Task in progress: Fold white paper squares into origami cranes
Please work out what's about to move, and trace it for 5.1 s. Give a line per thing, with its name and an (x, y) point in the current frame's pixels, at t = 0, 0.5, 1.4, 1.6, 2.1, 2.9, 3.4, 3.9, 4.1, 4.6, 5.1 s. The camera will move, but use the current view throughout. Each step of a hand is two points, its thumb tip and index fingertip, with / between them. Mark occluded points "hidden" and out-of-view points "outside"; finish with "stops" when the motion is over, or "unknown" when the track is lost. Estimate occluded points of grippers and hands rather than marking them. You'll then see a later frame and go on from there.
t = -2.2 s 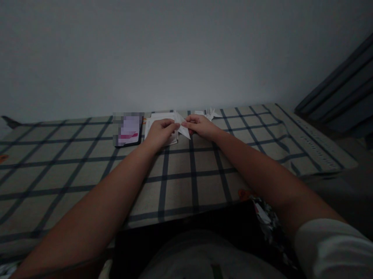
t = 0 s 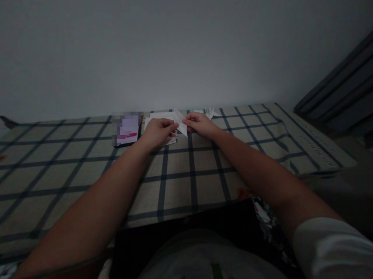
left hand: (181, 125)/(178, 130) (180, 126)/(177, 131) (182, 128)/(178, 131) (183, 127)/(179, 129) (184, 126)/(178, 129) (185, 133)/(182, 130) (183, 132)/(181, 132) (183, 123)/(178, 126) (182, 122)/(177, 126) (181, 122)/(175, 127) (179, 121)/(176, 123)

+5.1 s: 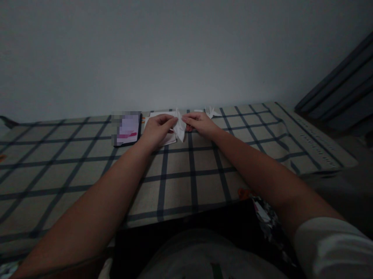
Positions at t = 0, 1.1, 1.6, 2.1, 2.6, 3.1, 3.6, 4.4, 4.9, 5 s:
right hand: (180, 119)/(182, 123) (180, 122)/(181, 125) (180, 124)/(183, 128) (180, 126)/(183, 130) (180, 127)/(182, 130) (180, 128)/(182, 130) (181, 128)/(182, 131) (180, 126)/(182, 129) stops

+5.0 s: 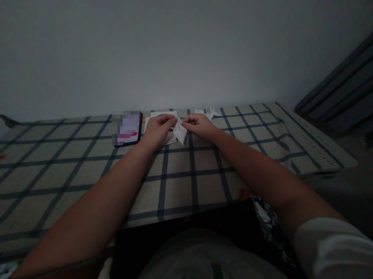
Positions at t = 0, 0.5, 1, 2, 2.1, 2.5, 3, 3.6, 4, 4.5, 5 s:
partly folded white origami paper: (180, 131) (180, 133) (180, 136) (180, 127) (181, 125) (181, 125) (181, 124) (180, 124) (177, 123) stops
left hand: (178, 120)/(177, 121) (180, 121)/(178, 123) (185, 126)/(183, 129) (179, 119)/(178, 120) (180, 121)/(178, 122) (180, 122)/(178, 124) (181, 124)/(179, 122) (181, 122)/(177, 125) (178, 118)/(177, 123) stops

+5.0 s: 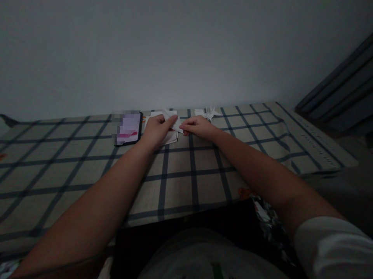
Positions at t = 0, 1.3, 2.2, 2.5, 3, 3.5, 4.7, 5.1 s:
right hand: (179, 127)/(184, 133) (180, 126)/(184, 133) (180, 124)/(184, 132) (182, 125)/(185, 133) (182, 124)/(186, 133) (182, 125)/(183, 130) (179, 124)/(183, 129) (183, 119)/(187, 122)

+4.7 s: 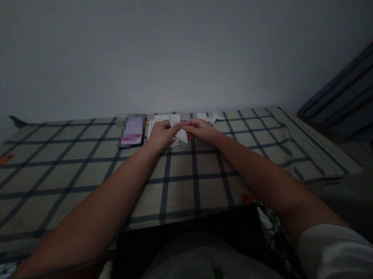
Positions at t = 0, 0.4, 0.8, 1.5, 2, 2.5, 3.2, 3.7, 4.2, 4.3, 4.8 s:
partly folded white origami paper: (180, 132) (183, 125) (184, 127) (185, 129) (185, 130) (185, 132) (186, 133) (185, 129) stops
left hand: (185, 122)/(183, 126) (185, 122)/(182, 127) (185, 125)/(180, 132) (187, 128)/(184, 132) (188, 127)/(186, 131) (189, 130)/(186, 134) (189, 129)/(187, 135) (187, 126)/(184, 132) (186, 126)/(182, 130) (186, 126)/(183, 130) (186, 126)/(180, 132)
right hand: (182, 127)/(185, 132) (186, 122)/(190, 126) (185, 122)/(189, 126) (186, 123)/(190, 126) (186, 122)/(189, 126) (186, 120)/(192, 126) (186, 118)/(191, 124) (185, 123)/(190, 126) (186, 124)/(189, 125) stops

